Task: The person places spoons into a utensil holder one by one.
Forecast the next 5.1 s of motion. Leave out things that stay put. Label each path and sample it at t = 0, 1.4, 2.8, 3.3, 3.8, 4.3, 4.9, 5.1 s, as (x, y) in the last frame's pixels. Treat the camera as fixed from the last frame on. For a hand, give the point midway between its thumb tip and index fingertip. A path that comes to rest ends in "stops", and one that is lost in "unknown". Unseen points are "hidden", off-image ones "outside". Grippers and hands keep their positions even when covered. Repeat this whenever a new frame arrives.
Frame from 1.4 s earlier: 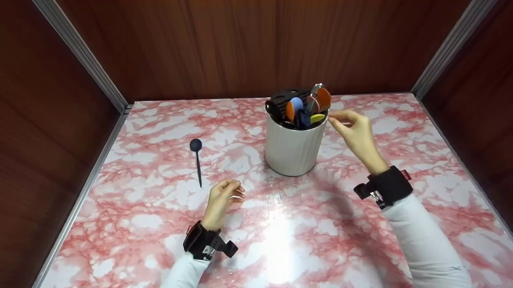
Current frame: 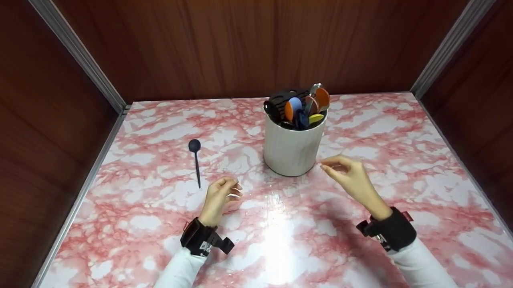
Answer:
dark blue long-handled spoon: (196, 161) (196, 161) (196, 161) (198, 161) (198, 160) (198, 158) (205, 154) (210, 153)
left hand: (242, 179) (222, 163) (200, 152) (200, 157) (202, 160) (207, 159) (214, 153) (218, 153)
right hand: (325, 162) (331, 179) (340, 185) (342, 187) (342, 188) stops

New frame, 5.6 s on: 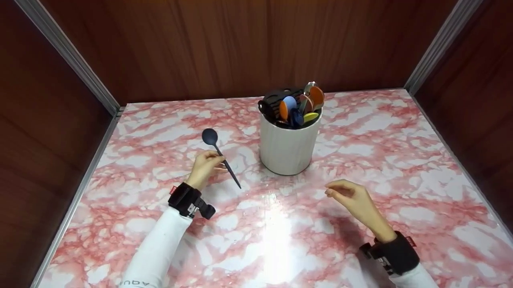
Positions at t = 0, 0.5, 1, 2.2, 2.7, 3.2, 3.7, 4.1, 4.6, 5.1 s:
dark blue long-handled spoon: (220, 155) (233, 159) (246, 165) (272, 180) (277, 182) (281, 185) (292, 177) (304, 162) (332, 133) (343, 102)
left hand: (228, 154) (241, 159) (253, 165) (280, 181) (286, 186) (289, 186) (281, 188) (277, 195) (267, 200) (256, 204)
right hand: (330, 187) (324, 184) (314, 183) (293, 197) (293, 196) (293, 195) (299, 188) (309, 176) (330, 150) (338, 121)

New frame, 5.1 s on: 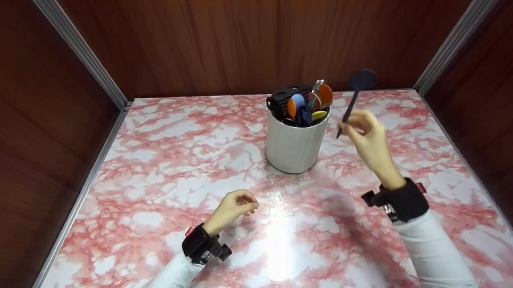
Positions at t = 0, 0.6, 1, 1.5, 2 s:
dark blue long-handled spoon: (353, 101) (347, 73) (341, 74) (329, 80) hidden
right hand: (346, 119) (344, 92) (337, 90) (329, 92) unknown

